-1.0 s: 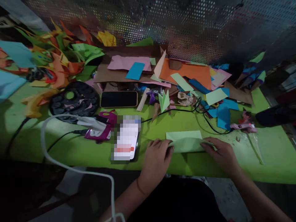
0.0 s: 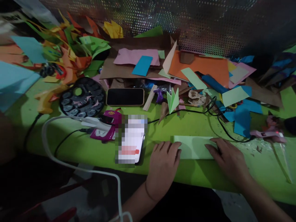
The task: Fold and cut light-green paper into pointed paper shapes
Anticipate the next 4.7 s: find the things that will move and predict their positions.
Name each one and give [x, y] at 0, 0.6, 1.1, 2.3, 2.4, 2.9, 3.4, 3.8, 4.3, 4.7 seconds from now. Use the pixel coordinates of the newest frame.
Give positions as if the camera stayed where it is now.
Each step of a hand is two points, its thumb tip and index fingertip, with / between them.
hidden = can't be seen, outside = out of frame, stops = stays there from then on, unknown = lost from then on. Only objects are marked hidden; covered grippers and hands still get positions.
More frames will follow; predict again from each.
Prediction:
light-green paper sheet: [194, 147] [194, 147] [194, 145] [194, 144] [194, 144] [196, 147] [194, 150] [194, 152] [194, 153] [210, 163]
left hand: [177, 151]/[181, 146] [177, 150]/[180, 145] [186, 158]/[196, 150] [194, 170]/[203, 155] [194, 169]/[203, 155] [194, 180]/[200, 158] [181, 184]/[187, 163] [177, 182]/[182, 163] [180, 165]/[184, 146] [181, 161]/[184, 143]
right hand: [208, 146]/[210, 145] [207, 143]/[210, 144] [206, 143]/[210, 138] [210, 168]/[206, 156] [211, 168]/[206, 156] [209, 173]/[201, 160] [214, 176]/[205, 166] [205, 167]/[198, 156] [210, 166]/[197, 161] [221, 157]/[220, 158]

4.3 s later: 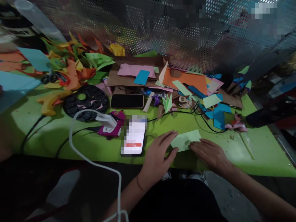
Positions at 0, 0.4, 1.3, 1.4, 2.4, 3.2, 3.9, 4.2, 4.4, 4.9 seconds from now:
light-green paper sheet: [186, 140] [198, 144] [194, 142] [193, 142] [190, 139] [184, 133] stops
left hand: [176, 147]/[178, 133] [176, 144]/[178, 131] [180, 142]/[180, 135] [180, 142]/[180, 136] [166, 149]/[179, 142] [170, 137]/[167, 142] [167, 134]/[167, 127] [167, 134]/[167, 126] [167, 134]/[167, 126] [168, 134]/[169, 131]
right hand: [199, 151]/[189, 148] [205, 139]/[204, 140] [198, 139]/[198, 139] [198, 139]/[198, 139] [206, 141]/[196, 142] [197, 135]/[205, 141] [195, 132]/[192, 125] [194, 132]/[191, 132] stops

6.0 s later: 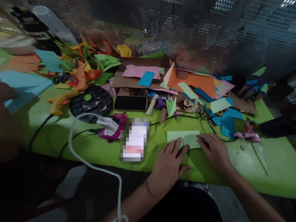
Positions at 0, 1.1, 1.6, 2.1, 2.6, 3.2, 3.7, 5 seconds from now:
light-green paper sheet: [184, 139] [184, 141] [178, 142] [191, 147] [197, 141] [196, 131] [199, 137] [197, 127]
left hand: [190, 167]/[188, 146] [173, 172]/[172, 153] [174, 168]/[175, 150] [177, 140]/[169, 121] [187, 137]/[187, 135] [185, 134]/[183, 127] [185, 131]/[182, 126] [198, 141]/[197, 131]
right hand: [199, 141]/[197, 137] [202, 159]/[195, 150] [188, 146]/[182, 128] [215, 143]/[205, 148] [220, 140]/[211, 141] [206, 141]/[203, 134] [214, 143]/[211, 137] [206, 142]/[202, 131]

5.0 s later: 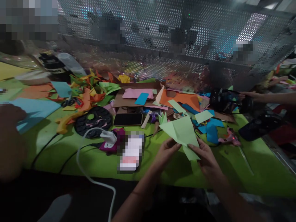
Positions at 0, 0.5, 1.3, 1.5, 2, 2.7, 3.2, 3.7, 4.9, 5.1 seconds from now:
light-green paper sheet: [182, 134] [183, 137] [191, 145] [194, 145] [185, 130] [189, 131] [187, 132] [184, 130] [189, 129] [194, 133]
left hand: [182, 145]/[183, 138] [174, 141]/[161, 119] [171, 147]/[175, 137] [173, 148]/[175, 142] [173, 137]/[167, 140] [183, 143]/[175, 126] [182, 137]/[180, 133] [179, 136]/[179, 132] [173, 123]/[170, 123] [168, 120]/[175, 121]
right hand: [189, 145]/[187, 137] [193, 144]/[191, 136] [203, 145]/[200, 137] [205, 146]/[201, 139] [213, 139]/[203, 133] [189, 137]/[191, 135] [192, 135]/[192, 136] [210, 129]/[208, 127] [194, 140]/[194, 133] [199, 127]/[199, 127]

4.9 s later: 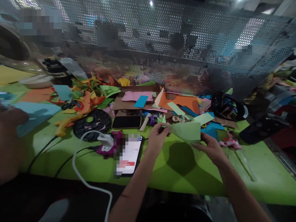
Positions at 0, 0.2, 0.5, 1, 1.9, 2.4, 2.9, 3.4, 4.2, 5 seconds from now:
light-green paper sheet: [187, 132] [192, 136] [192, 135] [189, 126] [199, 127] [195, 131] [194, 135] [195, 135] [192, 134] [194, 130]
left hand: [172, 126]/[169, 126] [166, 123]/[173, 123] [178, 134]/[177, 134] [176, 131]/[175, 130] [185, 130]/[184, 134] [181, 132]/[183, 134] [180, 132]/[182, 133] [181, 133]/[183, 132] [179, 130]/[182, 130] [183, 134]/[187, 126]
right hand: [193, 143]/[193, 137] [198, 130]/[198, 130] [200, 127]/[195, 127] [202, 127]/[201, 123] [197, 130]/[196, 127] [191, 134]/[189, 133] [190, 134]/[188, 133] [190, 133]/[188, 133] [188, 134]/[186, 131] [191, 131]/[189, 127]

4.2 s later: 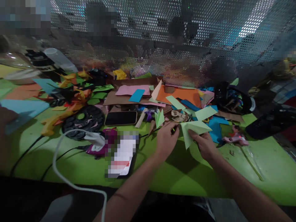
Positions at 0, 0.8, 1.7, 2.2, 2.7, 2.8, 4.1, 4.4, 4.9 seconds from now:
light-green paper sheet: [193, 130] [196, 126] [195, 132] [192, 132] [195, 128] [195, 128] [196, 128] [198, 126] [198, 125]
left hand: [178, 127]/[181, 126] [183, 130]/[187, 122] [182, 128]/[185, 128] [179, 127]/[181, 128] [183, 127]/[186, 123] [183, 128]/[187, 123] [185, 132]/[190, 122] [189, 138]/[190, 122] [186, 138]/[190, 121]

